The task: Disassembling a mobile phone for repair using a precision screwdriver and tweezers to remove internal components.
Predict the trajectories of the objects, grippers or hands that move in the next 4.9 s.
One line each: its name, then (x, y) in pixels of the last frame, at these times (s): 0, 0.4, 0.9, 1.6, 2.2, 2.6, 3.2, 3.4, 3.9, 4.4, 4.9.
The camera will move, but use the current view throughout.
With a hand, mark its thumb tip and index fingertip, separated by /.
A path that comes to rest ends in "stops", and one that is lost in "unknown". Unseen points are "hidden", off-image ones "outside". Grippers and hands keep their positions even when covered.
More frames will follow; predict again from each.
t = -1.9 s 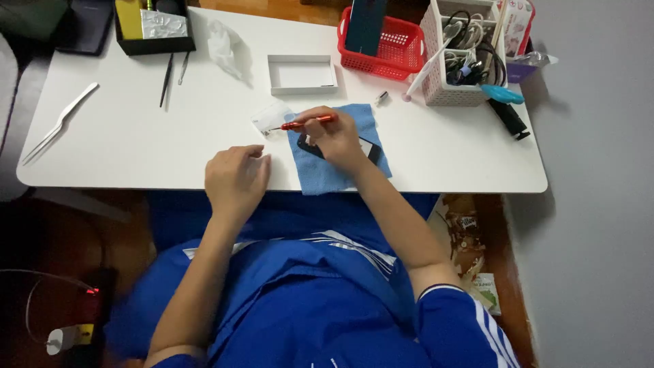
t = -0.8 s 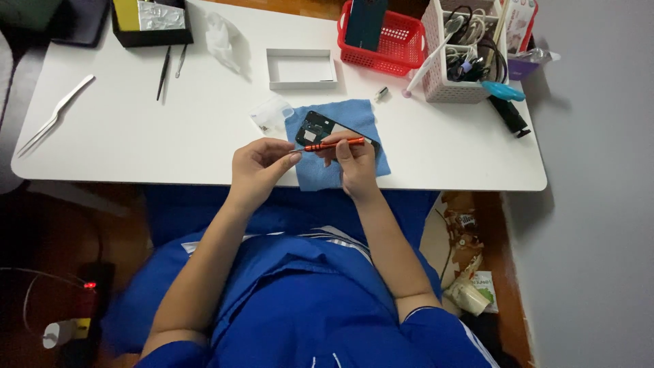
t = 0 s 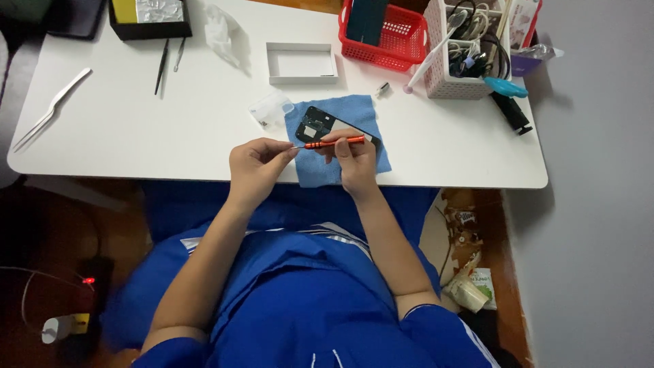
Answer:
red precision screwdriver: (330, 143) (328, 144) (328, 144) (326, 146) (327, 144) (329, 144) (352, 115) (344, 111) (335, 118) (332, 121) (325, 114)
left hand: (295, 150)/(292, 146) (294, 150)/(291, 145) (295, 151)/(291, 147) (293, 152)/(292, 151) (293, 154)/(295, 148) (296, 154)/(294, 146) (295, 157)/(295, 151) (295, 157)/(296, 151) (294, 158)/(296, 151) (295, 158)/(297, 153) (317, 133)/(312, 118)
right hand: (339, 137)/(323, 140) (337, 140)/(323, 142) (333, 139)/(322, 142) (328, 142)/(319, 144) (331, 139)/(320, 143) (332, 137)/(321, 143) (355, 106)/(345, 116) (339, 101)/(330, 112) (333, 109)/(326, 122) (329, 111)/(324, 123) (305, 118)/(314, 113)

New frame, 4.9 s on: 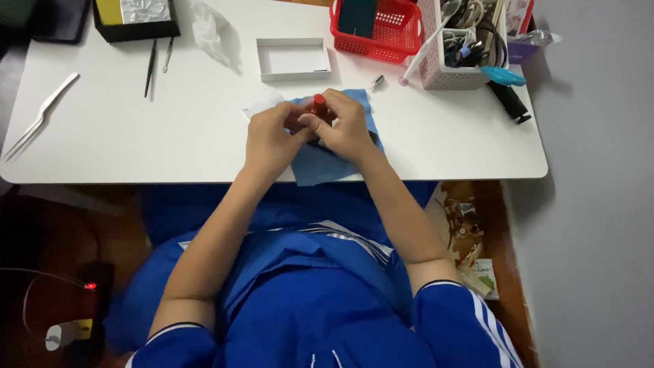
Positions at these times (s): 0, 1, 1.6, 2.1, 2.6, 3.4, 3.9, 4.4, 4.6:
right hand: (298, 116)/(307, 110) (307, 93)/(298, 86) (308, 96)/(296, 91) (309, 98)/(298, 93) (308, 101)/(295, 95) (315, 95)/(304, 91) (315, 96)/(303, 91) (307, 97)/(295, 108) (307, 97)/(303, 111)

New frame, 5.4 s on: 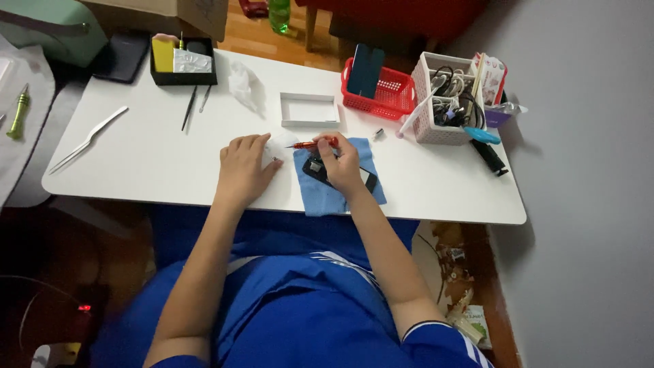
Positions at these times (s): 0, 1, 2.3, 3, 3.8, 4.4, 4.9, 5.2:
red precision screwdriver: (313, 144) (301, 153) (306, 151) (313, 146) (314, 147) (332, 148) (344, 155) (351, 154)
left hand: (277, 164)/(269, 137) (272, 164)/(267, 135) (272, 163)/(269, 138) (276, 165)/(280, 138) (284, 161)/(290, 145) (304, 156)/(299, 144) (314, 151)/(310, 139) (317, 153)/(314, 143)
right hand: (319, 139)/(314, 140) (305, 149)/(298, 147) (313, 145)/(305, 143) (321, 140)/(311, 139) (321, 141)/(311, 143) (351, 138)/(340, 141) (334, 148)/(333, 150) (346, 146)/(343, 148)

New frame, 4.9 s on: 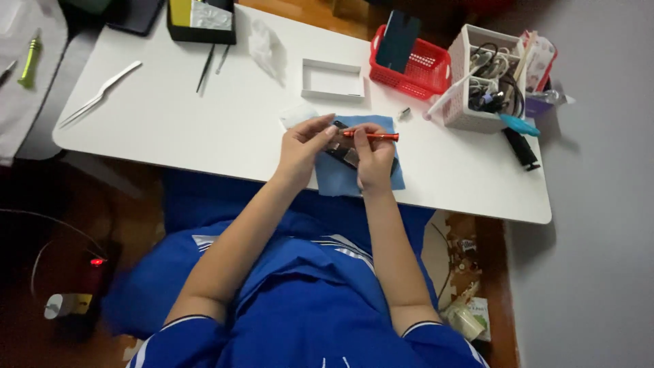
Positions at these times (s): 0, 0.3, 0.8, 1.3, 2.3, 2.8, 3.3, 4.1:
red precision screwdriver: (366, 135) (374, 134) (373, 136) (374, 138) (374, 139) (376, 121) (388, 113) (381, 118)
left hand: (334, 128)/(331, 115) (337, 131)/(335, 119) (337, 136)/(334, 123) (341, 138)/(338, 124) (349, 146)/(337, 123) (329, 164)/(333, 149) stops
right hand: (356, 127)/(355, 128) (370, 125)/(365, 127) (371, 128)/(364, 130) (373, 130)/(365, 135) (368, 131)/(363, 135) (365, 114)/(363, 122) (379, 107)/(377, 116) (367, 112)/(368, 121)

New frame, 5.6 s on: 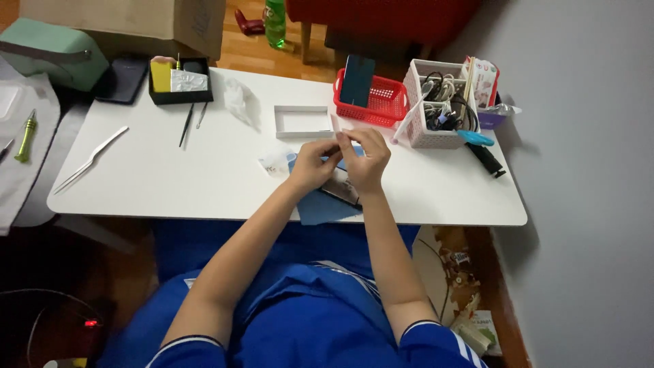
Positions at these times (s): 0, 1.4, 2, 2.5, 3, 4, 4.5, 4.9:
left hand: (348, 152)/(351, 151) (338, 159)/(341, 152) (339, 163)/(332, 154) (340, 160)/(337, 152) (337, 160)/(339, 157) (340, 160)/(336, 151) stops

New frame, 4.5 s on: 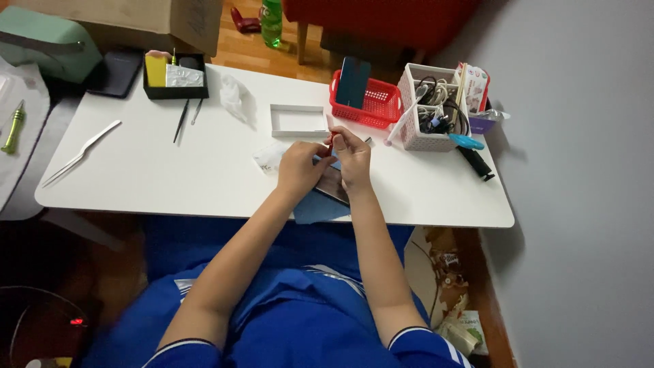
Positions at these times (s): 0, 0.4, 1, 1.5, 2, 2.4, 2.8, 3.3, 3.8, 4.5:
red precision screwdriver: (330, 148) (331, 148) (331, 148) (337, 144) (337, 145) (302, 149) (285, 157) (283, 158) (291, 158) (296, 167)
left hand: (332, 159)/(327, 151) (333, 159)/(328, 150) (331, 161)/(326, 150) (331, 163)/(324, 159) (317, 189)/(315, 166) (308, 199)/(304, 183) (291, 194)/(288, 184) (293, 194)/(289, 186) (278, 183)/(271, 178) (278, 183)/(270, 178)
right hand: (333, 133)/(331, 126) (335, 131)/(332, 125) (335, 132)/(330, 126) (327, 136)/(330, 147) (346, 133)/(337, 140) (309, 141)/(303, 145) (288, 152)/(286, 151) (284, 154)/(283, 153) (295, 151)/(291, 154) (301, 156)/(295, 164)

